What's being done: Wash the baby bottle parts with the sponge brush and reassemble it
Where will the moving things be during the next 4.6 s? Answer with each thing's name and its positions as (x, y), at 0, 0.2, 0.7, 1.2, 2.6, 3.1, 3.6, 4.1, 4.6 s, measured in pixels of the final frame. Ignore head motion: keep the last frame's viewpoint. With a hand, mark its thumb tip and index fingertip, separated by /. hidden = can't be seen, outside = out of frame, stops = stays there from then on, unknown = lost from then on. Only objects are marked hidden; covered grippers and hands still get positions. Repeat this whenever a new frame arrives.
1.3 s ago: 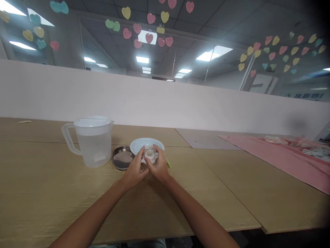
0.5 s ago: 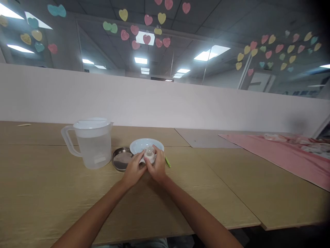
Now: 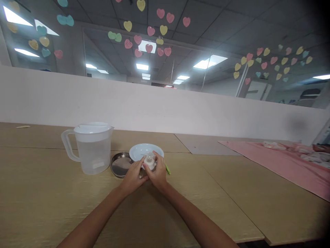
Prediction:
clear bottle cap: (150, 158) (150, 158) (150, 158) (151, 158) (159, 154) hidden hidden hidden hidden
right hand: (146, 163)/(153, 151) (147, 163)/(153, 151) (147, 163)/(153, 152) (146, 162)/(152, 154) (159, 156)/(158, 145) (157, 155)/(153, 155) (143, 163)/(147, 155) (154, 161)/(155, 146) (152, 160)/(154, 149)

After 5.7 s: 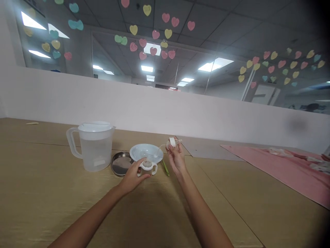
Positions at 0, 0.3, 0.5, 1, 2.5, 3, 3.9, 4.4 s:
white screw collar ring: (172, 142) (169, 145) (166, 148) (157, 155) (145, 163) (145, 162) (133, 152) (135, 154)
clear nipple with straw: (168, 144) (166, 146) (168, 146) (158, 151) (148, 166) (149, 166) (152, 165) (161, 153)
left hand: (149, 173)/(146, 158) (150, 173)/(147, 158) (150, 173)/(147, 158) (149, 173)/(147, 158) (142, 170)/(144, 166) (142, 168)/(143, 166) (130, 157)/(132, 154) (136, 158)/(137, 156)
right hand: (170, 145)/(175, 139) (166, 147)/(171, 142) (162, 150)/(168, 144) (155, 159)/(156, 150) (145, 169)/(145, 169) (147, 166)/(148, 168) (144, 171)/(149, 167) (162, 152)/(161, 148)

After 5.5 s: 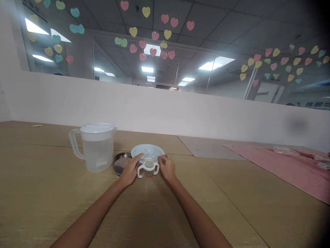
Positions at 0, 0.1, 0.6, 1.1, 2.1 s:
translucent plastic water pitcher: (98, 147) (98, 147) (98, 146) (97, 145) (113, 141)
left hand: (139, 162)/(143, 154) (138, 161)/(143, 154) (116, 152)/(100, 144) (110, 152)/(80, 146) (116, 154)/(99, 141)

